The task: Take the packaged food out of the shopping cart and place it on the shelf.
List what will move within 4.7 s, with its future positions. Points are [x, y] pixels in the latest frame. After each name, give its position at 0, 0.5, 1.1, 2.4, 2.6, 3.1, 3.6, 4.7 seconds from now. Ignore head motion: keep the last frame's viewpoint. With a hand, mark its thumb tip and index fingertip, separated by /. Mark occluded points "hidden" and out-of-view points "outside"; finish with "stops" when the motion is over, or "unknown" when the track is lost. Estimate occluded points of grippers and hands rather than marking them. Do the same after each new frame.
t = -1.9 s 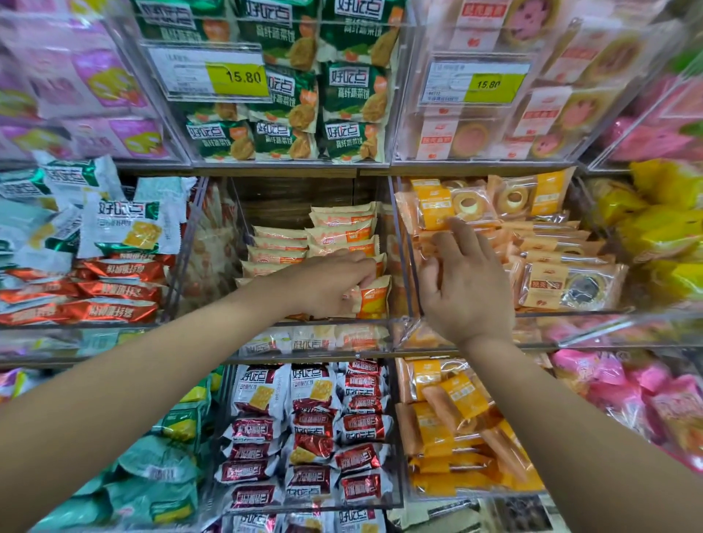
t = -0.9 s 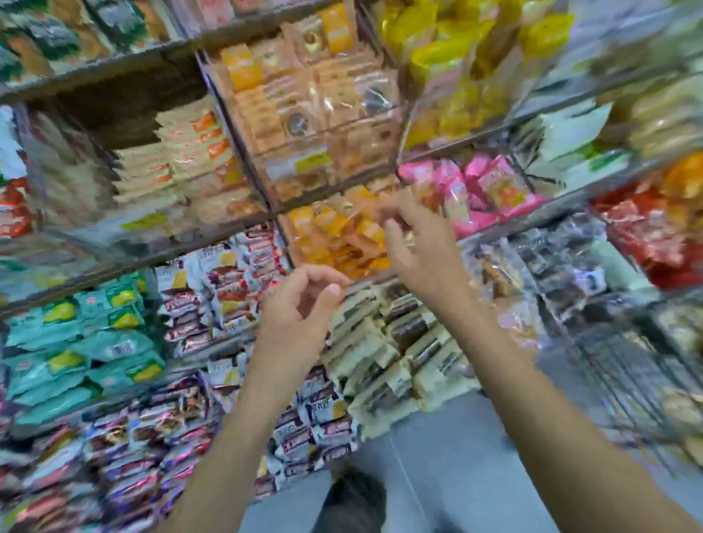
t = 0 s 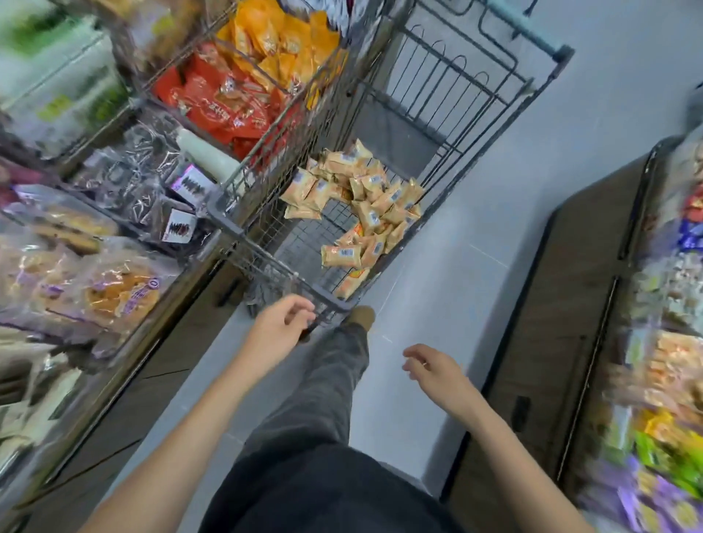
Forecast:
beige Swiss roll packet: [342, 256] [333, 253] [327, 252] [344, 231] [344, 246] [337, 246] [365, 191] hidden
left hand: [306, 311]/[316, 312] [346, 215]/[349, 224] [348, 240]/[337, 239] [341, 234]/[340, 231] [340, 249]/[330, 252] [343, 244]/[332, 259] [352, 190]/[363, 194] [370, 225]/[371, 223]
right hand: [411, 360]/[399, 357] [397, 190]/[390, 195] [388, 179]/[388, 188] [376, 187]/[375, 185] [378, 195]/[376, 192] [379, 198]/[375, 195] [386, 178]/[382, 173] [376, 190]/[376, 186]

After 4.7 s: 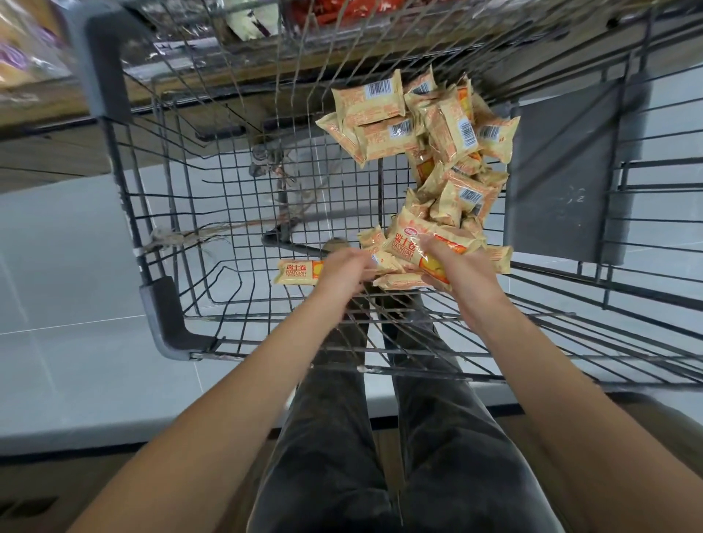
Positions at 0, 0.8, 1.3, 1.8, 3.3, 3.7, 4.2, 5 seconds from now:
beige Swiss roll packets: [431, 244] [418, 254] [421, 269] outside hidden hidden hidden hidden
beige Swiss roll packet: [300, 271] [319, 274] [327, 283] [65, 488] hidden hidden hidden hidden
left hand: [368, 258]/[374, 257] [309, 264]/[286, 263] [319, 278]/[311, 274] [131, 451]/[101, 482] unknown
right hand: [419, 234]/[429, 226] [409, 239]/[421, 234] [406, 246]/[415, 237] [224, 425]/[284, 431] unknown

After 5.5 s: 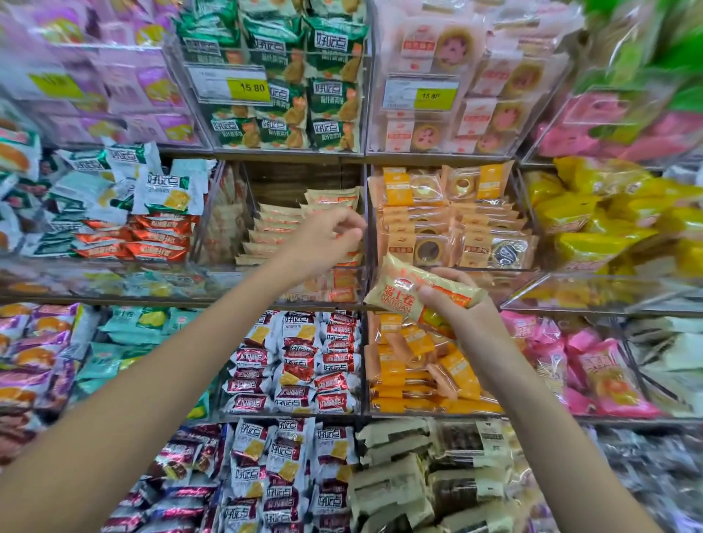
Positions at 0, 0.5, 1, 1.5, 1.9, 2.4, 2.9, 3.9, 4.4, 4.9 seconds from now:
beige Swiss roll packets: [422, 293] [392, 248] [276, 202] [288, 203] [289, 201] [290, 200] [271, 210] hidden hidden hidden
left hand: [359, 229]/[369, 225] [380, 277]/[386, 250] [273, 211]/[249, 189] [279, 207]/[282, 185] [284, 211]/[285, 192] [283, 206]/[284, 185] [333, 303]/[348, 289] outside outside outside
right hand: [416, 285]/[425, 267] [383, 247]/[390, 231] [377, 235]/[384, 224] [377, 234]/[384, 222] [376, 232]/[383, 222] [376, 233]/[384, 224] [396, 243]/[394, 224] unknown

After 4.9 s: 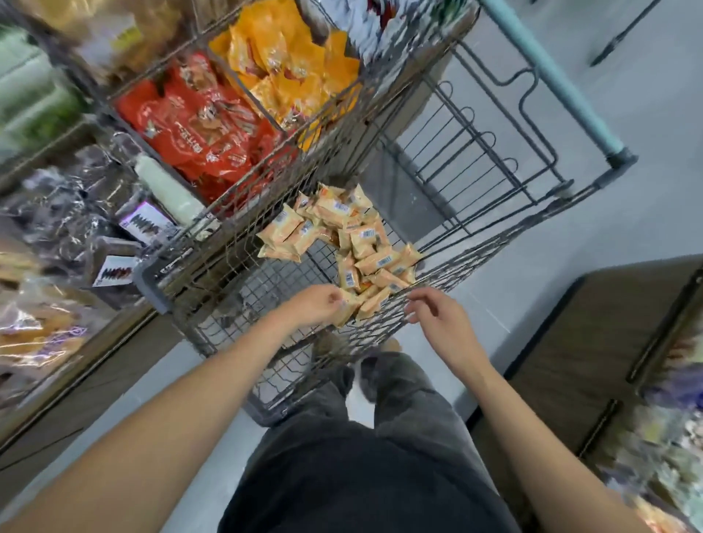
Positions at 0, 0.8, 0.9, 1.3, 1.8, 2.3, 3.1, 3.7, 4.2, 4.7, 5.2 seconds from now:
beige Swiss roll packets: hidden [337, 303] [336, 298] [341, 298] [343, 266] [339, 271] [346, 257] [378, 227] [407, 215] [421, 211] [418, 211]
beige Swiss roll packet: hidden [371, 259] [373, 259] [372, 264] [363, 231] [358, 250] [382, 242] hidden hidden hidden hidden
beige Swiss roll packet: hidden [332, 208] [332, 208] [332, 208] [332, 208] [332, 208] [332, 208] [332, 208] [332, 208] [329, 208] [358, 246]
left hand: [343, 301]/[344, 301] [356, 290]/[330, 310] [355, 288]/[327, 309] [345, 304]/[331, 295] [334, 260]/[338, 256] [352, 247]/[351, 247] [343, 259]/[341, 260] [371, 237]/[376, 233] [345, 213]/[336, 220] [346, 210]/[338, 221] [345, 254]/[359, 249]
right hand: [418, 304]/[403, 300] [380, 246]/[374, 245] [380, 253]/[372, 244] [378, 263]/[372, 255] [381, 234]/[366, 223] [372, 243]/[365, 243] [374, 248]/[373, 240] [369, 216]/[359, 229] [399, 208]/[397, 215] [413, 203]/[409, 210] [408, 204]/[404, 209]

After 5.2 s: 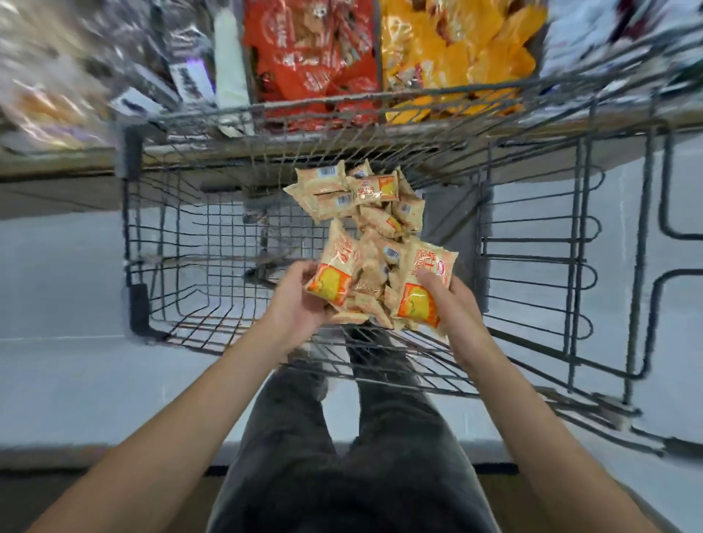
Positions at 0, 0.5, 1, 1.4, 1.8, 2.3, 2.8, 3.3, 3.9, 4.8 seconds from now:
beige Swiss roll packets: [423, 285] [154, 379] outside outside outside outside hidden hidden hidden hidden
beige Swiss roll packet: [335, 264] [66, 410] outside outside outside outside outside outside outside outside
left hand: [312, 261]/[336, 267] [54, 422]/[76, 397] outside outside outside outside unknown
right hand: [416, 269]/[415, 268] [131, 361]/[143, 358] outside outside outside outside unknown

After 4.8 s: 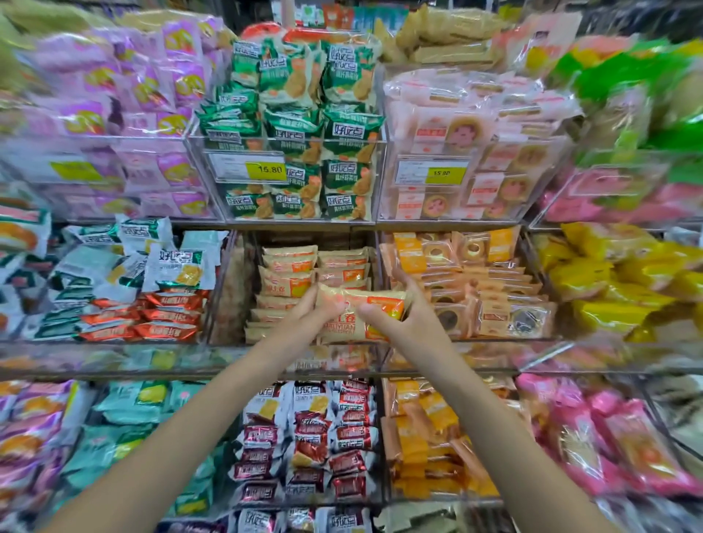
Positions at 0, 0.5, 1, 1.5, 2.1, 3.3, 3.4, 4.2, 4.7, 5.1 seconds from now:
beige Swiss roll packets: [360, 313] [334, 304] [295, 294] [292, 304] [291, 303] hidden hidden hidden hidden hidden
left hand: [347, 298]/[345, 277] [331, 337]/[347, 282] [290, 307]/[293, 266] [285, 315]/[289, 275] [290, 296]/[297, 280] outside outside outside outside outside
right hand: [354, 305]/[391, 258] [322, 316]/[341, 244] [374, 305]/[376, 286] [372, 301]/[374, 286] [372, 302]/[375, 289] outside outside outside outside outside

